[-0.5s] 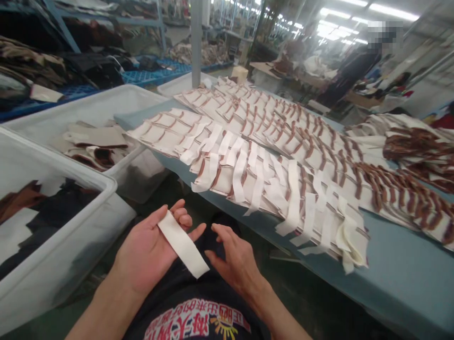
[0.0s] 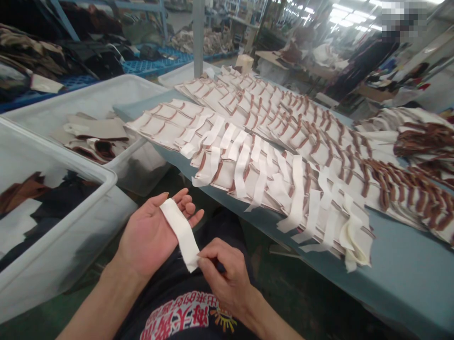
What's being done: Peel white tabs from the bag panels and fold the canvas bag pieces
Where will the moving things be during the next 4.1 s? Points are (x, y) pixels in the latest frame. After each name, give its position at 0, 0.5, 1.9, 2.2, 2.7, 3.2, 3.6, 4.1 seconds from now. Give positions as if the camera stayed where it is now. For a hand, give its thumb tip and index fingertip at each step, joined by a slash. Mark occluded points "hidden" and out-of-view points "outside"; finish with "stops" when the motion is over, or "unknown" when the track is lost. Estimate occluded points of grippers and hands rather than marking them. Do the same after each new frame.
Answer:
bundle of white fabric strips: (181, 233) (175, 242) (180, 235) (185, 236) (189, 232) (187, 231) (183, 232) (174, 235)
left hand: (170, 200)/(185, 193) (181, 209)/(191, 207) (187, 248)/(197, 234) (190, 247)/(198, 227) (195, 250)/(204, 233) (199, 234)/(204, 220) (195, 242)/(203, 222) (184, 243)/(189, 218)
right hand: (202, 257)/(198, 267) (192, 262)/(189, 274) (188, 234)/(200, 255) (196, 235)/(205, 251) (205, 233)/(209, 246) (201, 231)/(206, 245) (206, 230)/(206, 241) (186, 269)/(191, 249)

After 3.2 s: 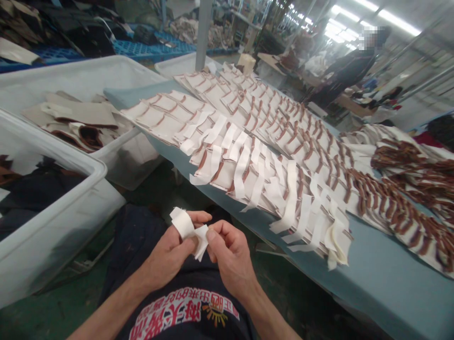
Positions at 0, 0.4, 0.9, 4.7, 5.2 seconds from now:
bundle of white fabric strips: (189, 231) (183, 232) (173, 234) hidden hidden
white fabric strip: hidden (200, 234) hidden (401, 210) (370, 216)
left hand: (200, 234)/(204, 220) (194, 242)/(202, 221) (184, 243)/(188, 217) unknown
right hand: (205, 232)/(209, 246) (209, 231)/(208, 242) (188, 270)/(194, 250) (416, 206)/(396, 213) (381, 237)/(369, 236)

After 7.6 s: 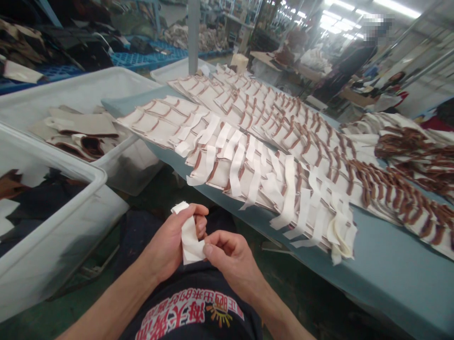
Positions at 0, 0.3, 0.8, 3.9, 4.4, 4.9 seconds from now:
bundle of white fabric strips: (189, 236) (187, 236) (178, 228) hidden hidden hidden
white fabric strip: hidden hidden (201, 237) (382, 215) (364, 238) (355, 255)
left hand: (200, 206)/(206, 213) (200, 205)/(203, 216) (191, 209)/(200, 224) unknown
right hand: (201, 248)/(204, 256) (204, 243)/(202, 251) (199, 235)/(203, 244) outside/(413, 210) (424, 237)/(377, 230) (412, 268)/(391, 262)

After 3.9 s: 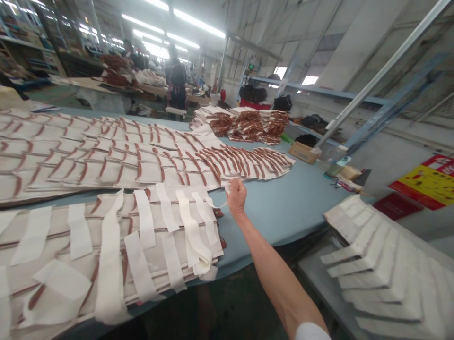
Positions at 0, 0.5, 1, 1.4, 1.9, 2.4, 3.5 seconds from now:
white fabric strip: (223, 201) (226, 229) (229, 253) stops
right hand: (235, 177)/(228, 187) (236, 211)/(223, 220) (223, 274)/(221, 268) unknown

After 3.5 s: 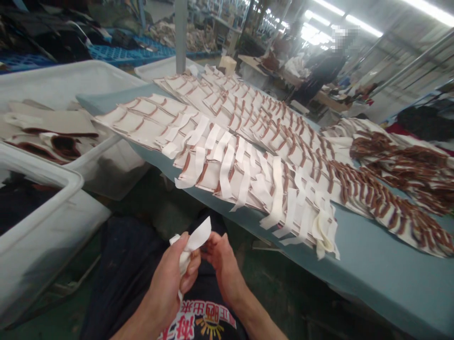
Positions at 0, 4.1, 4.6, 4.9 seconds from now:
bundle of white fabric strips: (184, 257) (204, 258) (179, 258) (177, 254)
white fabric strip: (201, 233) (349, 245) stops
left hand: (195, 230)/(193, 264) (212, 230)/(221, 231) (186, 230)/(190, 218) (185, 226)/(193, 219)
right hand: (220, 233)/(199, 246) (322, 269)/(322, 261) (189, 274)/(185, 277) (191, 268)/(186, 278)

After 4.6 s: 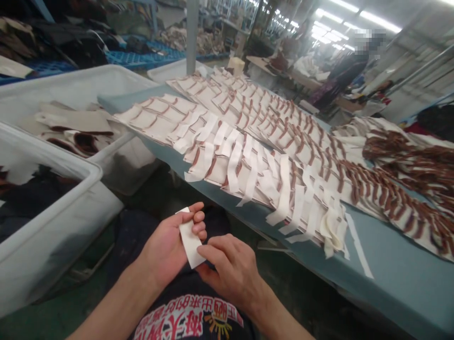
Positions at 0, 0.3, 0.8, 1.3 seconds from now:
bundle of white fabric strips: (190, 240) (188, 237) (193, 233) (200, 231)
left hand: (197, 217)/(200, 206) (195, 213)/(203, 206) (202, 210)/(208, 210) (208, 214)/(213, 223)
right hand: (200, 255)/(196, 256) (201, 250)/(197, 259) (207, 246)/(206, 254) (211, 244)/(211, 254)

